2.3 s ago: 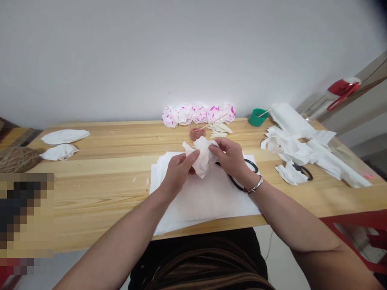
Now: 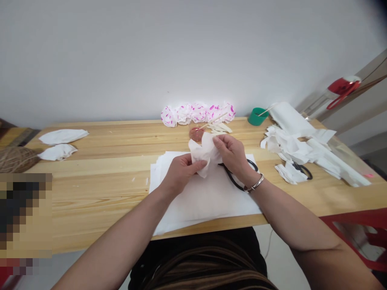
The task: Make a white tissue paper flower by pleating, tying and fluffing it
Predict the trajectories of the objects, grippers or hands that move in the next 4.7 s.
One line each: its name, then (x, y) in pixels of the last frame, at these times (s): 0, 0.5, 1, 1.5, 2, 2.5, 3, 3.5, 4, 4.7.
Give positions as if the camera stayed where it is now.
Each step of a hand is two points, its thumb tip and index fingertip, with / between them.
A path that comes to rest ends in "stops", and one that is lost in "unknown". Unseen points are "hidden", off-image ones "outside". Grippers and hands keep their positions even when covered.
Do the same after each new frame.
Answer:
white tissue paper flower: (203, 154) (197, 146) (196, 146) (199, 145) (201, 144) stops
left hand: (207, 161)/(206, 160) (197, 151)/(197, 148) (193, 147)/(195, 145) (192, 148)/(203, 152) (195, 153)/(206, 154) (201, 155)/(208, 152) (201, 154)/(209, 151) (203, 154)/(209, 148) (202, 154)/(204, 152) (201, 153)/(203, 153)
right hand: (213, 138)/(213, 145) (211, 142)/(216, 153) (216, 140)/(216, 144) (203, 157)/(202, 158) (204, 155)/(204, 159) stops

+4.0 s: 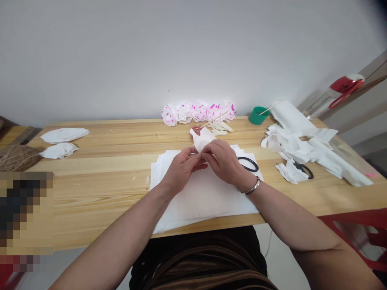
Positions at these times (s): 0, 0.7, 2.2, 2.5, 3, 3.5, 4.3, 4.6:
right hand: (205, 152)/(204, 156) (206, 152)/(205, 156) (206, 152)/(206, 156) (206, 153)/(205, 156) (205, 153)/(206, 156) (207, 152)/(207, 156) (209, 146)/(210, 145) (210, 148)/(209, 149)

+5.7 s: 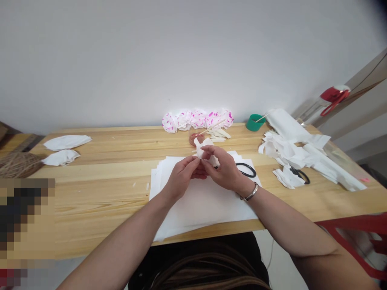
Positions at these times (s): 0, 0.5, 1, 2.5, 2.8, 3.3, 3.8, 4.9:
white tissue paper flower: (204, 150) (202, 150) (201, 152) (205, 160) (203, 161) (203, 159) (203, 159) (202, 155)
left hand: (200, 158)/(206, 164) (198, 158)/(200, 163) (195, 156)/(199, 162) (203, 162)/(203, 169) (201, 160)/(202, 169) (200, 159)/(201, 168) (207, 170)/(203, 177) (198, 158)/(200, 158)
right hand: (206, 161)/(202, 149) (206, 162)/(199, 151) (207, 157)/(205, 146) (211, 149)/(211, 155) (203, 159)/(205, 159) (210, 148)/(211, 155) (206, 154)/(213, 161) (207, 151)/(211, 150)

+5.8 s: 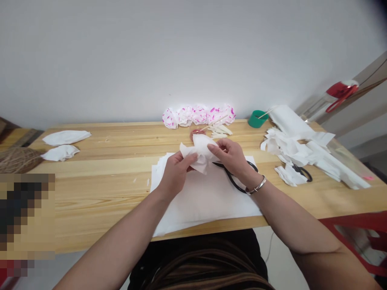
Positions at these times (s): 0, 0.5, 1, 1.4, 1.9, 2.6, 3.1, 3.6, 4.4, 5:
left hand: (198, 154)/(199, 153) (198, 154)/(198, 151) (189, 147)/(192, 144) (193, 149)/(195, 148) (198, 153)/(204, 155) (200, 155)/(207, 157) (203, 156)/(211, 156) (202, 155)/(201, 158) stops
right hand: (209, 145)/(219, 152) (208, 149)/(217, 157) (214, 145)/(218, 152) (218, 148)/(213, 142) (208, 155)/(205, 156) stops

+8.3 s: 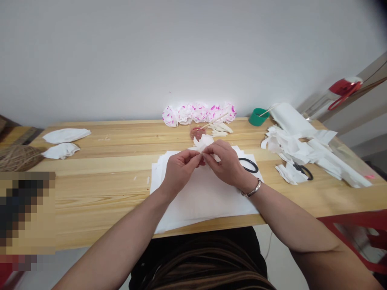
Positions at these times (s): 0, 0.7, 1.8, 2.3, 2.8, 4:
right hand: (206, 153)/(206, 158) (206, 154)/(206, 159) (210, 148)/(210, 151) (204, 154)/(203, 153) (207, 150)/(205, 154) (207, 147)/(208, 153)

